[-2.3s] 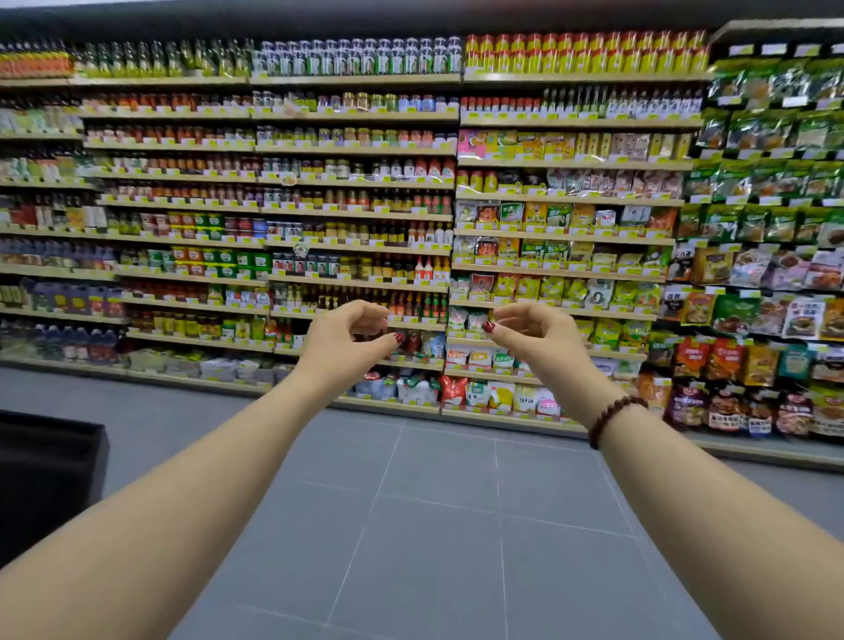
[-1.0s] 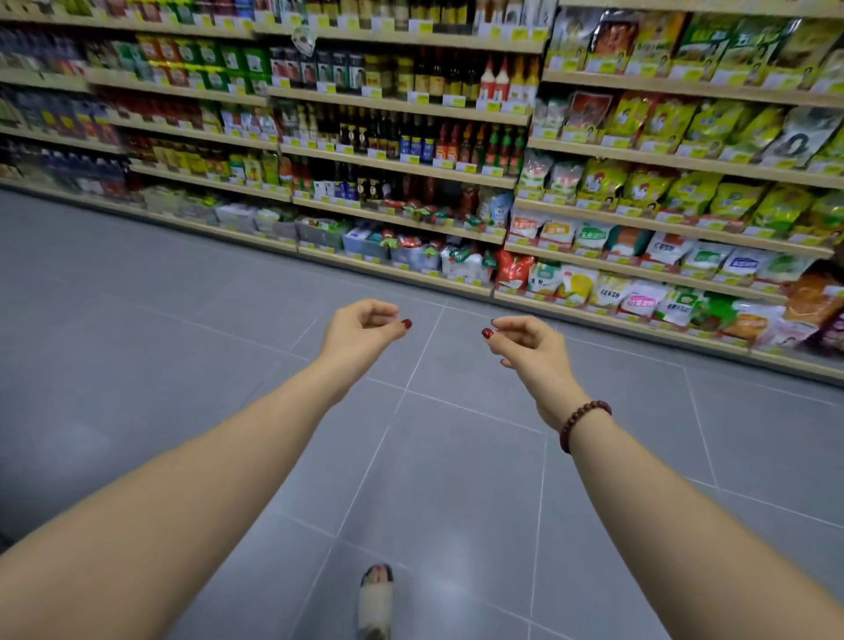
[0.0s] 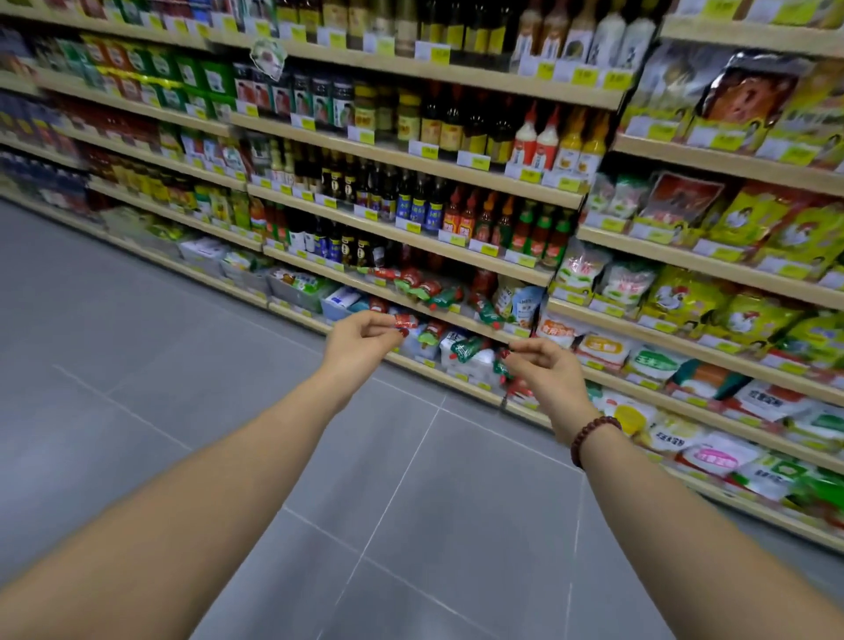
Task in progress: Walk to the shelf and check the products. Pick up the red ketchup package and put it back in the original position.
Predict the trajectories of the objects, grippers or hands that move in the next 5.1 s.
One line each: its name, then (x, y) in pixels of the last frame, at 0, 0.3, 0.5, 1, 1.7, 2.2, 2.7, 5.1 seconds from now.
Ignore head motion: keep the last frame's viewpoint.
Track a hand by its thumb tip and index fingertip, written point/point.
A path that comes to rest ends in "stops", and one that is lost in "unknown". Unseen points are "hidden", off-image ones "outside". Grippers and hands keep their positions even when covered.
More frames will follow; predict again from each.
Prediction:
left hand: (402, 334)/(398, 324) (418, 279)/(416, 273) (423, 251)/(422, 246) (442, 231)/(442, 225) (420, 232)/(422, 229) (422, 265)/(425, 258) (422, 275)/(422, 266) (433, 273)/(437, 262)
right hand: (504, 358)/(507, 347) (494, 291)/(495, 286) (485, 263)/(487, 260) (480, 238)/(482, 235) (441, 240)/(443, 238) (441, 277)/(444, 273) (441, 287)/(443, 282) (452, 243)/(458, 238)

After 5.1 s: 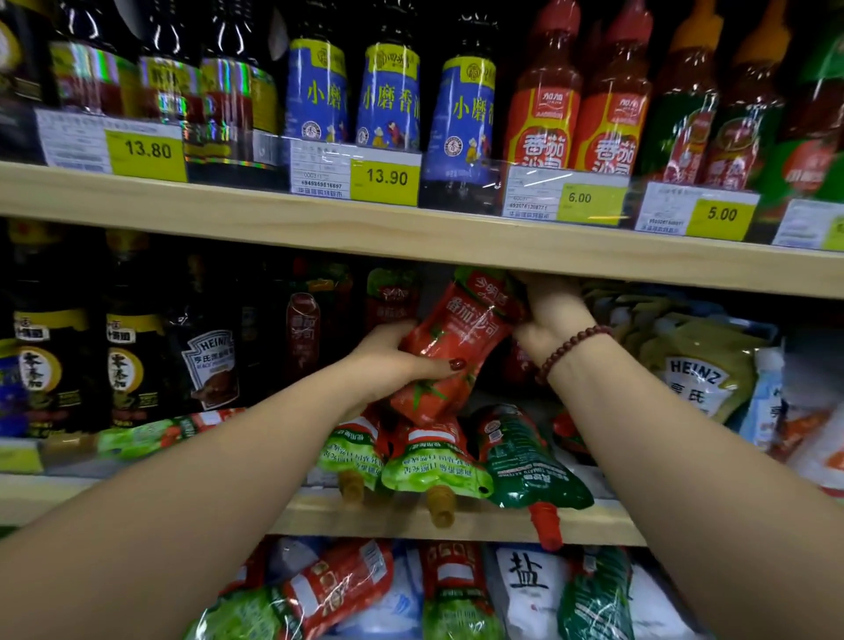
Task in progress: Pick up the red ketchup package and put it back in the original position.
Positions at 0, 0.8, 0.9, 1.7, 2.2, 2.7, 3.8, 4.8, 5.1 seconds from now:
red ketchup pouch with light green top: (455, 343) (399, 355) (387, 354) (376, 314) (387, 327) (386, 329) (384, 318) stops
left hand: (461, 372)/(444, 338) (399, 373)/(399, 357) (389, 374)/(389, 356) (385, 331)/(373, 309) (391, 370)/(387, 343) (386, 369)/(384, 337) (298, 386)/(303, 363) (251, 387)/(245, 358) (253, 393)/(246, 361)
right hand: (498, 256)/(501, 246) (427, 341)/(428, 332) (416, 347)/(414, 335) (381, 443)/(392, 406) (380, 444)/(388, 405) (379, 443)/(388, 406) (371, 415)/(377, 388) (274, 336)/(309, 324) (288, 326)/(313, 318)

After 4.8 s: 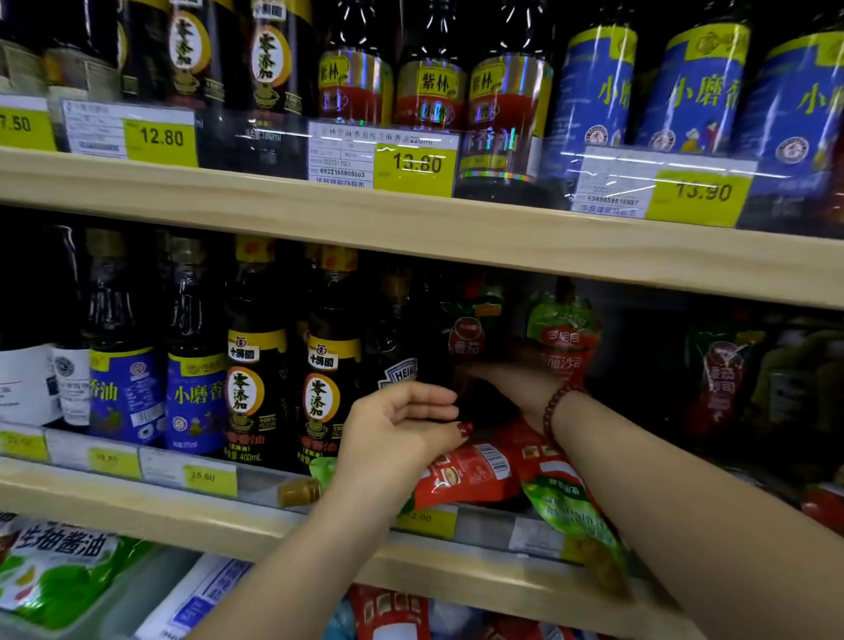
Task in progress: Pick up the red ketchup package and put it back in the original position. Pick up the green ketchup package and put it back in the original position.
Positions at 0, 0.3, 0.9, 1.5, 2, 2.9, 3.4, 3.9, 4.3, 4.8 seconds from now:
dark green ketchup pouch with red cap: (470, 340) (472, 345) (490, 362) (575, 410) (721, 462) (718, 381) (749, 393) (754, 410) (741, 410) (763, 413)
left hand: (463, 431)/(459, 397) (466, 439)/(461, 401) (460, 436)/(457, 404) (547, 410)/(508, 386) (726, 482)/(679, 454) (733, 405)/(677, 379) (733, 421)/(719, 378) (742, 447)/(711, 384) (734, 450)/(699, 384) (748, 414)/(733, 403)
right hand: (449, 365)/(471, 351) (455, 353)/(474, 345) (486, 325)/(510, 330) (581, 351)/(586, 353) (728, 406)/(697, 417) outside/(830, 533) outside/(824, 530) outside/(813, 525) outside/(815, 527) outside/(808, 524)

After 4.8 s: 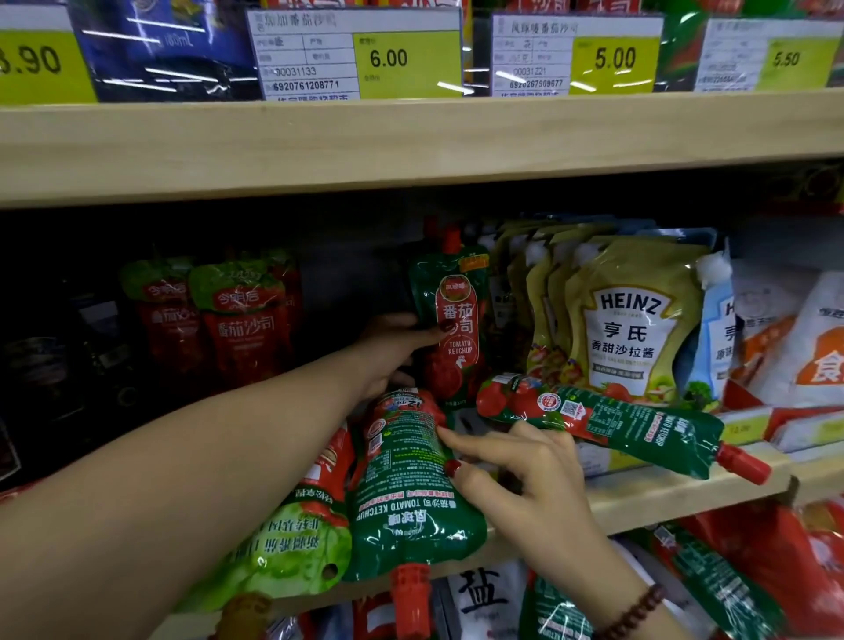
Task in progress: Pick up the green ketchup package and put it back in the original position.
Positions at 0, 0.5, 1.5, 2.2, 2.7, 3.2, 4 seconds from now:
dark green ketchup pouch with red cap: (407, 482) (407, 482) (407, 482) (417, 397) (390, 384) (392, 363) (381, 352)
left hand: (448, 329)/(434, 321) (453, 327)/(427, 316) (307, 371)/(317, 354) (326, 402)/(331, 346) (403, 407)/(394, 364) (400, 375)/(387, 343) (383, 344)/(360, 320)
right hand: (456, 469)/(426, 431) (456, 469)/(429, 433) (453, 550)/(401, 460) (432, 341)/(425, 350) (389, 313)/(386, 303) (426, 481)/(453, 463) (423, 481)/(462, 487)

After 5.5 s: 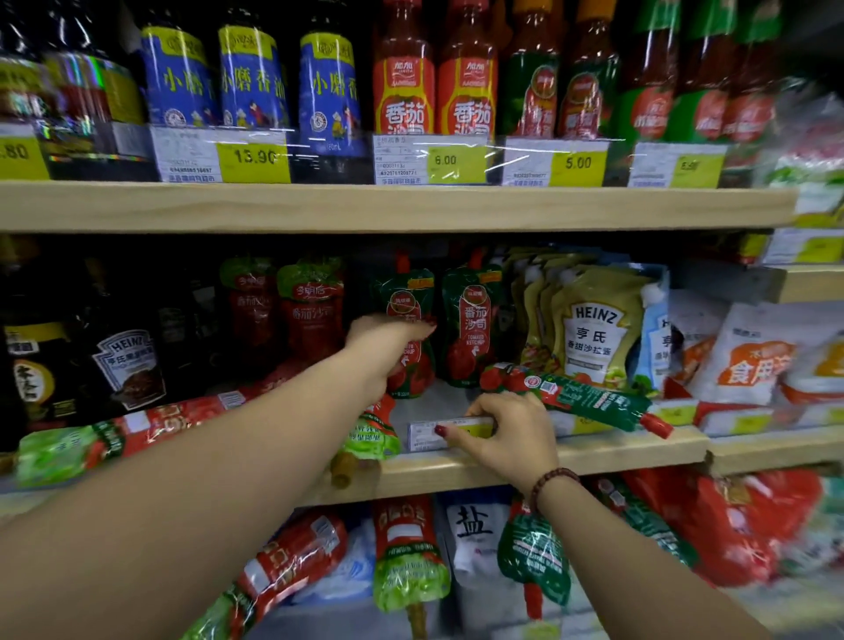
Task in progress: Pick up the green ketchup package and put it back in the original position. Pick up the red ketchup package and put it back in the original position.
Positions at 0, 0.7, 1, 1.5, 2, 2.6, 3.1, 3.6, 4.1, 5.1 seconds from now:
dark green ketchup pouch with red cap: (570, 395) (576, 395) (565, 390) (549, 358) (505, 350) (503, 346) (496, 342) (496, 340) (490, 338) (490, 338)
red ketchup pouch with light green top: (371, 425) (371, 425) (371, 425) (371, 425) (371, 425) (371, 425) (371, 425) (371, 425) (371, 425) (352, 356)
left hand: (436, 327)/(412, 322) (514, 392)/(512, 379) (517, 398)/(512, 378) (550, 378)/(531, 335) (506, 353)/(503, 340) (510, 378)/(493, 351) (505, 369)/(486, 344) (489, 346)/(458, 324) (362, 357)/(357, 340) (324, 357)/(331, 337)
right hand: (439, 422)/(465, 421) (613, 431)/(614, 389) (619, 409)/(610, 386) (553, 314)/(565, 311) (534, 383)/(557, 342) (532, 417)/(550, 416) (532, 418)/(549, 416) (530, 419)/(547, 416) (403, 440)/(398, 371) (357, 349)/(351, 335)

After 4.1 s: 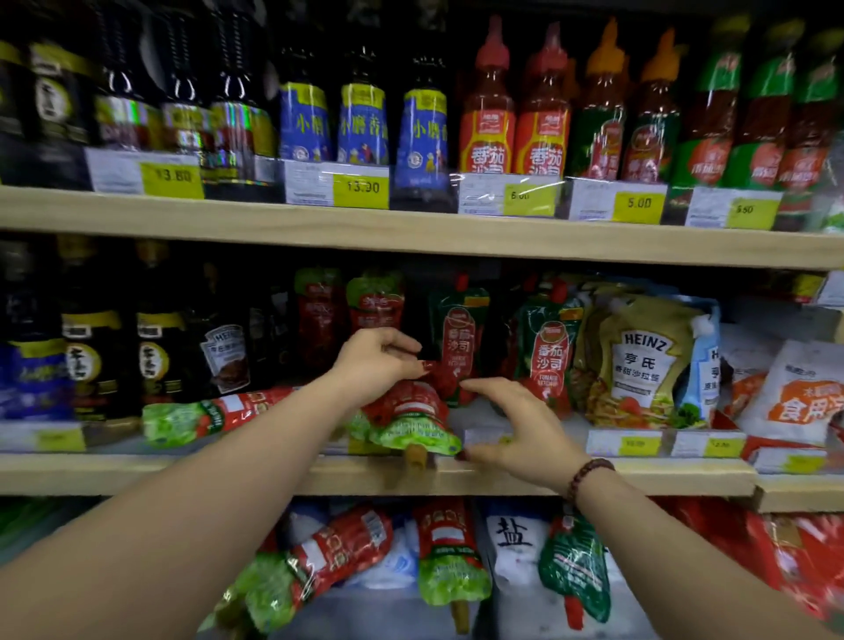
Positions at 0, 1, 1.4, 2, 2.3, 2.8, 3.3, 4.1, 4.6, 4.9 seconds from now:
red ketchup pouch with light green top: (410, 416) (432, 360) (426, 351) (381, 328) (359, 322) (311, 310) (324, 326) (314, 327) stops
left hand: (428, 364)/(423, 348) (406, 359)/(408, 343) (417, 389)/(416, 351) (371, 364)/(367, 331) (344, 352)/(342, 319) (314, 338)/(306, 308) (320, 360)/(316, 334) (318, 321)/(306, 313) (307, 314)/(301, 311) (308, 315)/(298, 312)
right hand: (461, 442)/(458, 379) (430, 355)/(428, 341) (424, 327)/(424, 311) (424, 403)/(428, 374) (391, 429)/(403, 439) (399, 433)/(410, 439) (397, 431)/(407, 437) stops

